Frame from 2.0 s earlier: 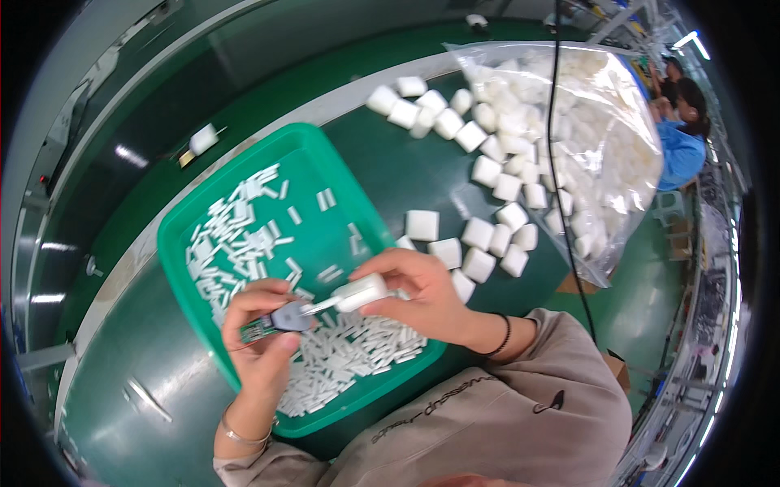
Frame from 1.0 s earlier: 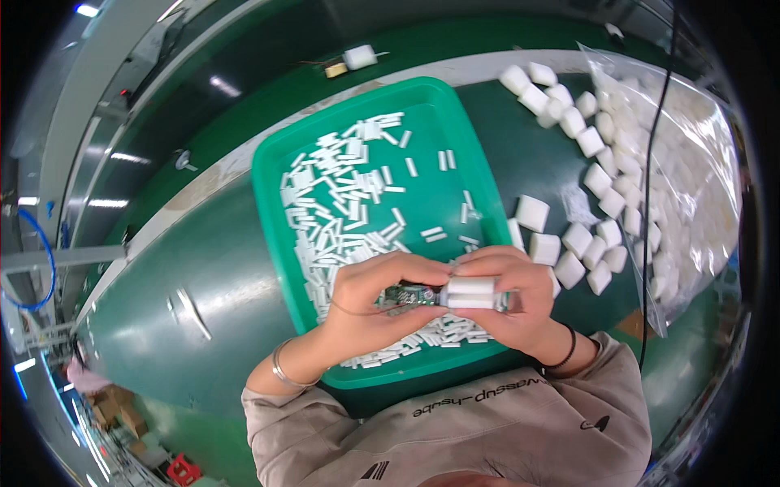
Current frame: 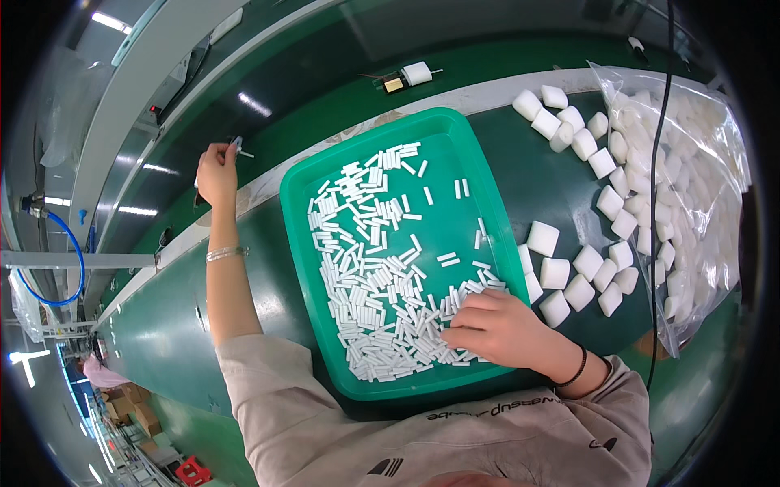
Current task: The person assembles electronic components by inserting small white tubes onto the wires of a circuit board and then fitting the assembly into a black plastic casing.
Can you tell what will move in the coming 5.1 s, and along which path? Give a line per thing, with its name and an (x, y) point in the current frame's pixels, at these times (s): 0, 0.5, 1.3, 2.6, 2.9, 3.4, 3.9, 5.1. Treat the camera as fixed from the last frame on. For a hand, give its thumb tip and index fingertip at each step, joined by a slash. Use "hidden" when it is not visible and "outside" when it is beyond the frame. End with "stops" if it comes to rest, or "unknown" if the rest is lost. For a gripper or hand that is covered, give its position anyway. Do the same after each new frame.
circuit board assembly with black casing: (205, 194) (268, 169) stops
circuit board assembly with black casing: (232, 149) (415, 217) (435, 280) (429, 291) (433, 308) (455, 323) (445, 311) hidden
circuit board assembly with black casing: hidden (209, 222) (209, 222) (209, 222) (209, 222) (209, 222) (209, 222) (213, 179)
white foam sleeve: (213, 180) (277, 151) stops
white foam sleeve: (542, 239) (542, 239) (542, 239) (520, 274) (499, 312) (504, 332) (500, 315) hidden
small white tube: hidden (464, 305) (486, 284) (481, 291) (484, 311) hidden hidden hidden
left hand: (233, 147)/(226, 153) (409, 244)/(406, 207) (462, 304)/(458, 260) (454, 309)/(446, 267) (465, 329)/(456, 286) (474, 339)/(478, 307) (471, 324)/(473, 293) (223, 176)/(214, 175)
right hand: (462, 343)/(456, 336) (469, 313)/(467, 297) (499, 284)/(495, 275) (516, 281)/(534, 248) (491, 323)/(506, 285) (481, 358)/(492, 329) (487, 331)/(515, 315) (454, 343)/(453, 333)

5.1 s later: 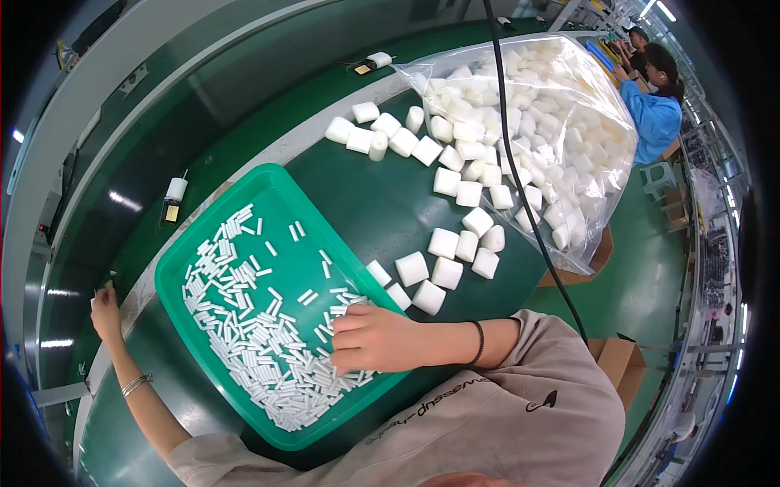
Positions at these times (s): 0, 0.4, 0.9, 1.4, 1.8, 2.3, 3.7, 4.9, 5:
circuit board assembly with black casing: (107, 291) (180, 295) (228, 324) (267, 347) (271, 331) (239, 327) (269, 346) (85, 321) (85, 317)
white foam sleeve: hidden hidden (434, 246) (434, 246) (434, 246) (442, 260) (345, 319) (88, 303) (91, 301)
small white tube: hidden (348, 316) (360, 319) (349, 329) (346, 326) (329, 302) (337, 336) hidden hidden
left hand: (115, 286)/(107, 287) (216, 290)/(194, 252) (305, 346)/(281, 292) (340, 356)/(314, 309) (336, 344)/(302, 293) (312, 328)/(276, 282) (315, 357)/(280, 328) (96, 304)/(86, 310) (91, 306)/(84, 325)
right hand: (350, 366)/(343, 359) (349, 324)/(343, 316) (362, 328)/(348, 313) (360, 330)/(357, 318) (366, 316)/(359, 288) (441, 249)/(452, 232) (356, 329)/(357, 296) (359, 367)/(337, 343) (362, 369)/(338, 344)

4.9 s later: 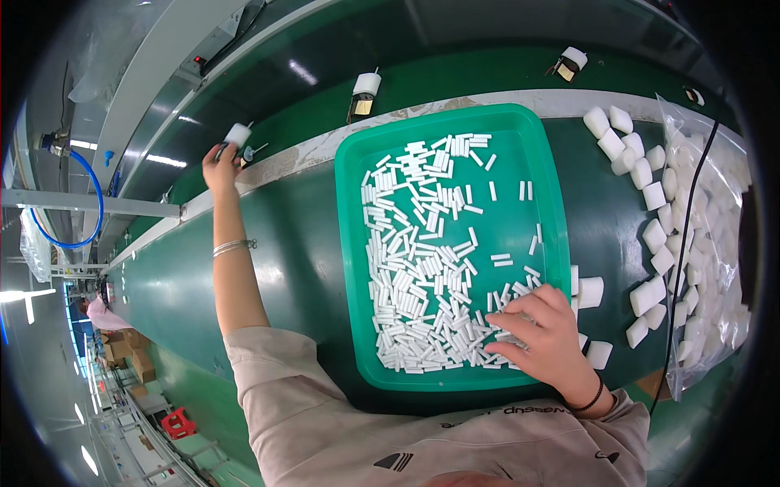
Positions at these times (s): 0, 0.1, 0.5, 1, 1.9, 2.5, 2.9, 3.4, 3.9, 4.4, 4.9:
circuit board assembly with black casing: (225, 151) (228, 144) (386, 62) stops
circuit board assembly with black casing: (249, 153) (249, 153) (261, 140) (518, 202) (531, 273) (608, 260) (627, 298) (623, 307) (529, 294) (509, 295) (514, 277)
white foam sleeve: (238, 135) (244, 132) (363, 85) stops
small white tube: hidden hidden hidden (518, 317) (528, 302) (510, 296) (497, 307) (495, 308) (530, 297) (528, 308) (531, 289)
left hand: (239, 141)/(223, 142) (231, 141)/(212, 155) (271, 140)/(258, 143) (413, 167)/(416, 156) (508, 304)/(512, 239) (479, 248)/(475, 194) (485, 273)/(474, 200) (490, 295)/(482, 215) (510, 317)/(511, 264) (513, 324)/(516, 272) (504, 293)/(502, 251)
right hand: (498, 349)/(500, 317) (498, 351)/(499, 318) (502, 352)/(509, 336) (513, 325)/(520, 312) (530, 306)/(536, 296) (520, 307)/(517, 293) (502, 320)/(503, 308) (499, 325)/(498, 313) (537, 304)/(544, 297) (530, 316)/(544, 303) (571, 301)/(578, 279)

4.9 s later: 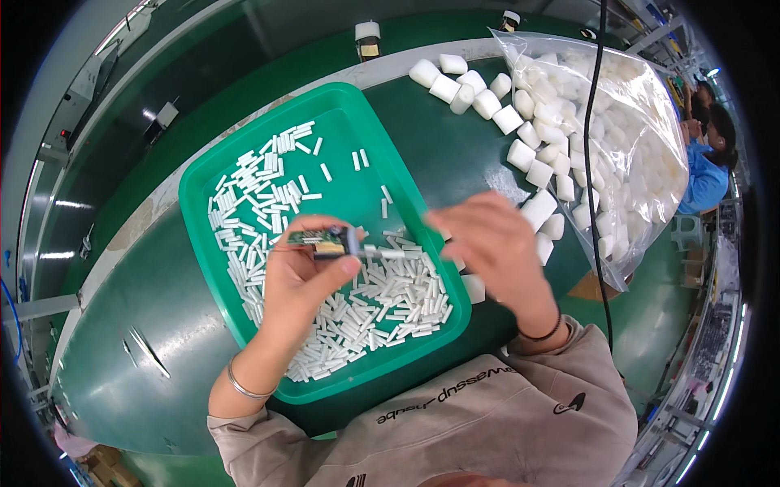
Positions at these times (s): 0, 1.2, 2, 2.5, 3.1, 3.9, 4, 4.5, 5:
circuit board assembly with black casing: (327, 242) (335, 276) (213, 213) (93, 242) (100, 212) stops
circuit board assembly with black casing: (87, 245) (87, 245) (87, 245) (87, 245) (193, 141) (323, 258) (324, 257) (343, 277) (348, 276)
white foam sleeve: hidden (403, 271) (261, 190) (92, 227) (98, 194) stops
small white tube: (390, 253) (397, 275) hidden hidden hidden hidden hidden hidden hidden
small white tube: hidden hidden hidden hidden (386, 281) (418, 234) (415, 233) (395, 257) (382, 274)
left hand: (362, 268)/(345, 227) (377, 302)/(362, 264) (254, 221)/(241, 198) (94, 235)/(68, 254) (211, 158)/(205, 129) (347, 284)/(345, 236) (345, 284)/(345, 235) (378, 300)/(355, 242) (374, 291)/(356, 266)
right hand: (444, 248)/(440, 223) (403, 290)/(418, 244) (386, 293)/(393, 236) (387, 327)/(367, 277) (396, 293)/(389, 274) (423, 235)/(415, 218) (425, 234)/(415, 218) (408, 260)/(400, 247) (400, 274)/(397, 263)

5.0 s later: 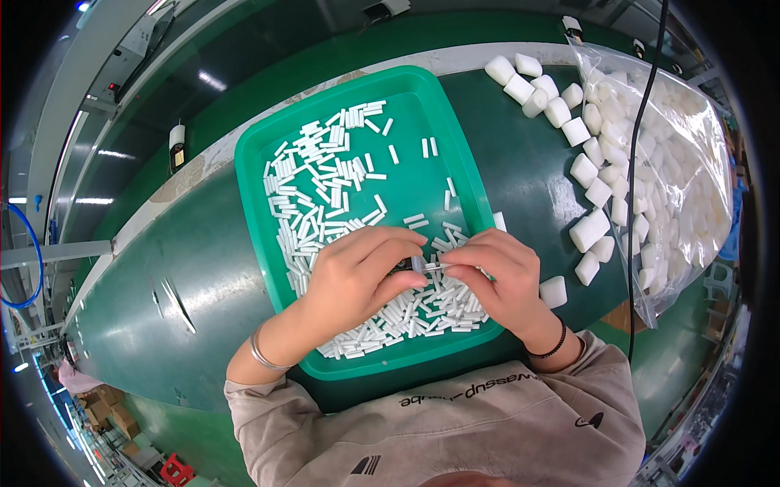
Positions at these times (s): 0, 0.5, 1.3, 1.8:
circuit board assembly with black casing: (407, 264) (412, 270) (392, 264) (386, 247)
white foam sleeve: (584, 234) (584, 234) (574, 227) (569, 204)
small white tube: (435, 265) (436, 278) (431, 263) (429, 246)
left hand: (426, 281)/(412, 254) (431, 296)/(419, 260) (400, 255)/(403, 224) (404, 266)/(390, 216)
right hand: (452, 269)/(453, 257) (444, 284)/(450, 269) (577, 243)/(581, 217) (560, 220)/(569, 185)

